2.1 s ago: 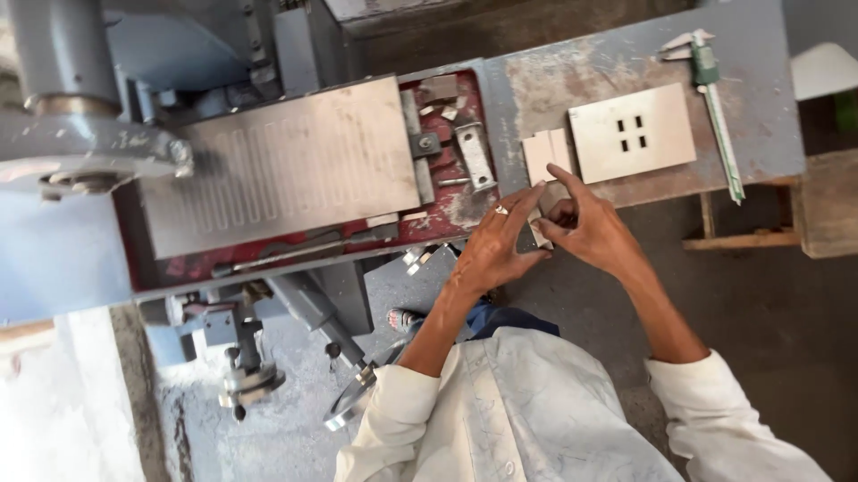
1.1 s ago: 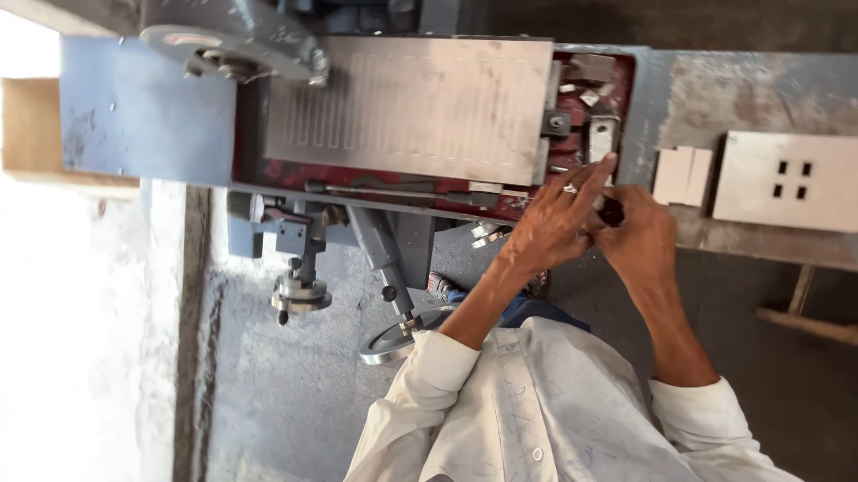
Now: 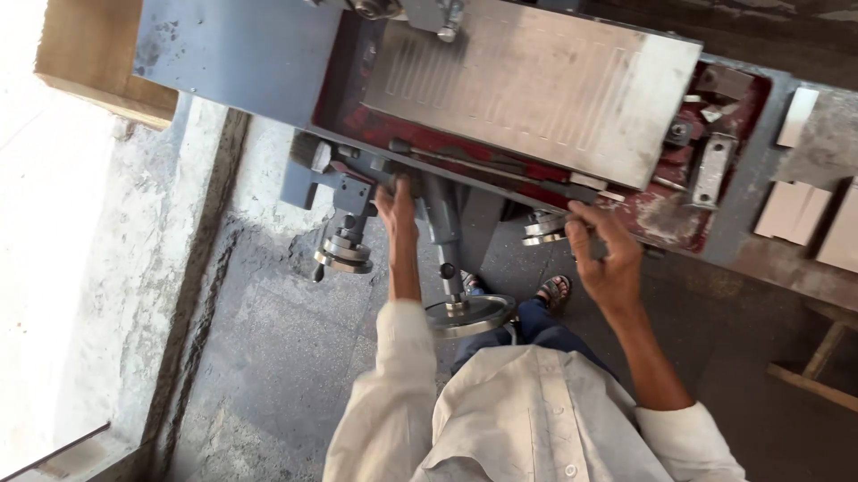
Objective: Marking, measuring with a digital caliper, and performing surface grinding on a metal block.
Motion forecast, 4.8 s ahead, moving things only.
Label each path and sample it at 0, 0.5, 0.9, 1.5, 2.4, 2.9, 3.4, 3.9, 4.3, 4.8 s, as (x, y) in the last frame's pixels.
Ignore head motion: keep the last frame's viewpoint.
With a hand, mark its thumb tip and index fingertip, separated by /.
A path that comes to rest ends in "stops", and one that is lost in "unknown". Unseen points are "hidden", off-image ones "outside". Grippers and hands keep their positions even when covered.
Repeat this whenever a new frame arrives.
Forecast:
small flat metal block: (774, 209) (774, 209) (774, 209) (774, 209) (774, 209) (774, 209) (774, 209) (702, 183) (599, 170) (443, 209)
dark olive rag: hidden (549, 255) (556, 230) (494, 266) (418, 38) (313, 190) (365, 166) (360, 175) (354, 186) (354, 186)
red-handled brush: (326, 159) (326, 159) (267, 152) (355, 77) (258, 163) (276, 146) stops
left hand: (407, 182)/(403, 185) (380, 189)/(387, 170) (285, 172)/(292, 155) (345, 128)/(332, 126) (289, 168)/(295, 160) (329, 197)/(339, 181) (375, 164)/(370, 168) (371, 156)/(371, 163) (444, 162)/(453, 153) (375, 127)/(411, 128)
right hand: (572, 224)/(575, 205) (573, 239)/(574, 215) (595, 219)/(597, 206) (511, 261)/(513, 241) (414, 69)/(429, 49) (324, 204)/(330, 173) (695, 237)/(739, 164) (684, 205)/(712, 195) (593, 206)/(610, 182) (482, 230)/(453, 216)

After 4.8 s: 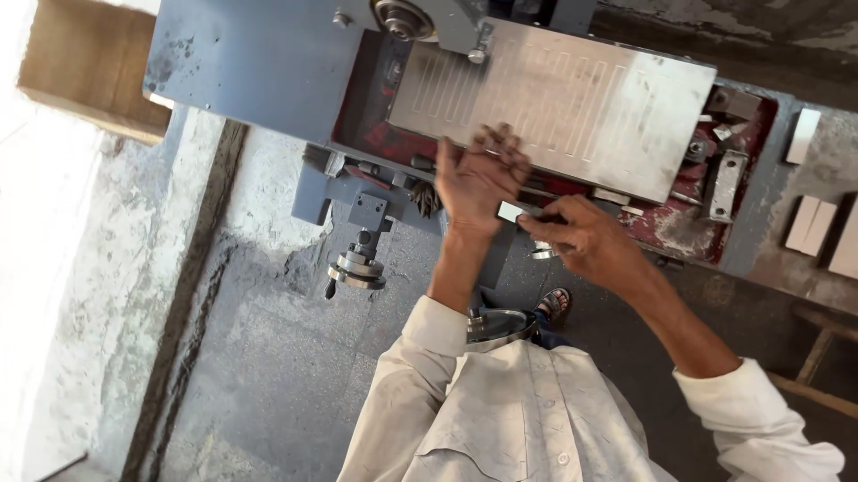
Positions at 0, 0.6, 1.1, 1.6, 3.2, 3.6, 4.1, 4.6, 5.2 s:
small flat metal block: (520, 216) (533, 78) (528, 77) (513, 71) (513, 71) hidden hidden hidden hidden
long metal lever with black grip: (536, 193) (536, 193) (536, 193) (527, 191) (709, 230) stops
large chrome-rimmed handwheel: (488, 327) (487, 331) (489, 330) (460, 331) (524, 315) (561, 336) (584, 338) (590, 342) (585, 332)
small chrome handwheel with black handle: (357, 273) (357, 273) (357, 273) (357, 273) (382, 256) (419, 270) (439, 271) (439, 281) (437, 271)
left hand: (442, 137)/(485, 137) (490, 312)/(479, 316) (469, 308)/(464, 318) (452, 453)/(459, 440) (389, 263)/(372, 259) (401, 258)/(402, 276) (464, 297)/(459, 287) (429, 261)/(448, 276) (413, 252)/(423, 264)
right hand: (545, 237)/(520, 224) (540, 97)/(548, 71) (539, 92)/(543, 70) (447, 185)/(451, 162) (503, 316)/(509, 305) (515, 343)/(514, 349) (506, 341)/(531, 322) (607, 338)/(614, 336) (618, 354)/(622, 351)

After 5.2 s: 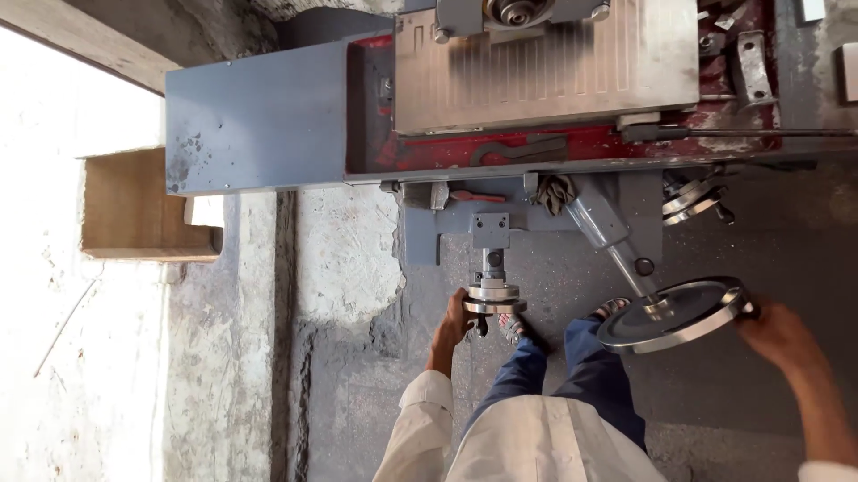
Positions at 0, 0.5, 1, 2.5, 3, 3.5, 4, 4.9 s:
large chrome-rimmed handwheel: (670, 315) (663, 302) (664, 300) (666, 304) (668, 304) (669, 302) (667, 303) (662, 292)
small chrome handwheel with black handle: (493, 303) (489, 294) (490, 288) (490, 291) (493, 292) (493, 292) (494, 293) (491, 281)
left hand: (464, 290)/(478, 300) (451, 285)/(454, 301) (484, 288)/(499, 304) (523, 303)/(511, 288) (513, 299)/(495, 291) (471, 279)/(494, 286) (462, 281)/(479, 292) (459, 272)/(493, 289)
right hand: (718, 324)/(721, 321) (632, 346)/(643, 360) (604, 341)/(610, 340) (627, 309)/(636, 298) (594, 340)/(604, 352) (681, 295)/(687, 291) (709, 296)/(713, 298) (638, 297)/(650, 289)

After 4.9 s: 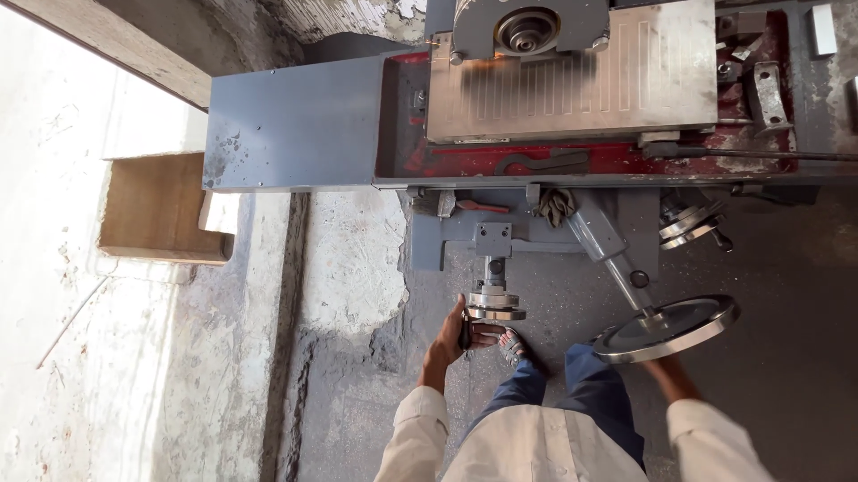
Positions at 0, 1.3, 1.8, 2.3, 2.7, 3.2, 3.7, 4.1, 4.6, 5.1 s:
left hand: (463, 299)/(496, 317) (526, 330)/(530, 319) (512, 328)/(503, 315) (480, 316)/(460, 306) (465, 294)/(478, 306) (459, 293)/(488, 310) (485, 323)/(500, 317) (505, 330)/(511, 315) (521, 330)/(531, 317) (518, 329)/(510, 315)
right hand: (641, 333)/(653, 325) (672, 334)/(686, 322) (695, 338)/(704, 346) (599, 365)/(605, 377) (637, 337)/(644, 335) (707, 319)/(714, 320) (613, 371)/(623, 384) (627, 352)/(636, 347) (712, 343)/(715, 350) (623, 374)/(628, 382)

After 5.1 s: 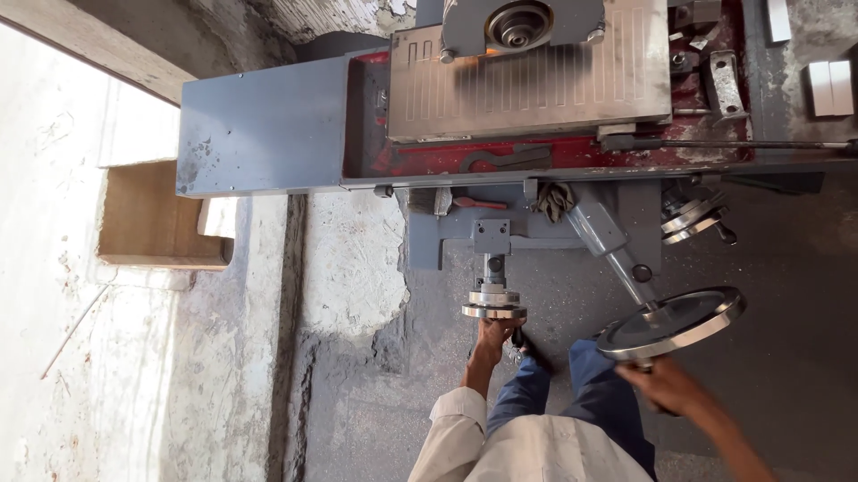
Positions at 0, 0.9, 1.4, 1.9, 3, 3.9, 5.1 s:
left hand: (522, 322)/(514, 308) (451, 293)/(466, 297) (447, 284)/(466, 302) (483, 299)/(507, 308) (521, 314)/(522, 306) (478, 307)/(462, 304) (521, 316)/(512, 305)
right hand: (629, 364)/(635, 372) (691, 328)/(694, 336) (659, 340)/(669, 349) (613, 344)/(623, 351) (650, 319)/(655, 311) (599, 355)/(609, 369) (594, 353)/(605, 373)

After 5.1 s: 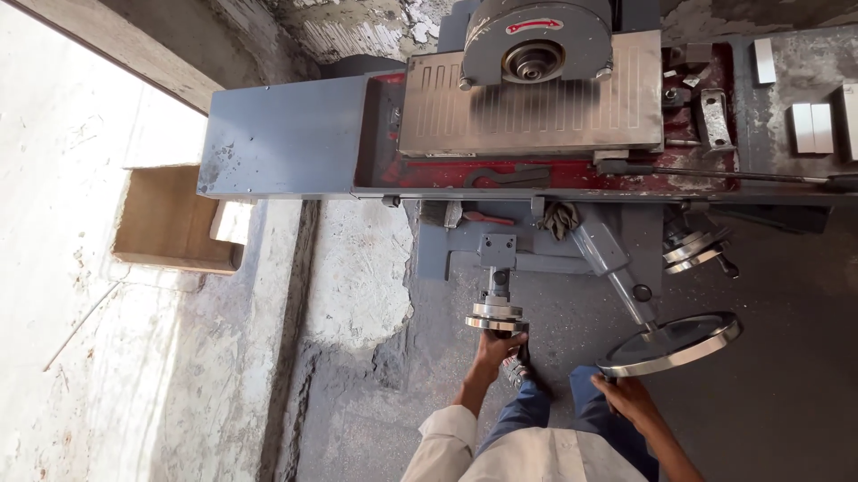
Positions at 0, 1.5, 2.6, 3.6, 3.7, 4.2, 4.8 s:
left hand: (523, 336)/(515, 325) (534, 328)/(537, 344) (486, 334)/(489, 330) (459, 311)/(476, 338) (458, 315)/(475, 337) (533, 335)/(497, 317) (487, 314)/(519, 327)
right hand: (594, 378)/(605, 399) (599, 371)/(615, 394) (644, 380)/(654, 396) (625, 366)/(631, 367) (675, 349)/(683, 354) (593, 380)/(606, 401) (602, 371)/(611, 367)

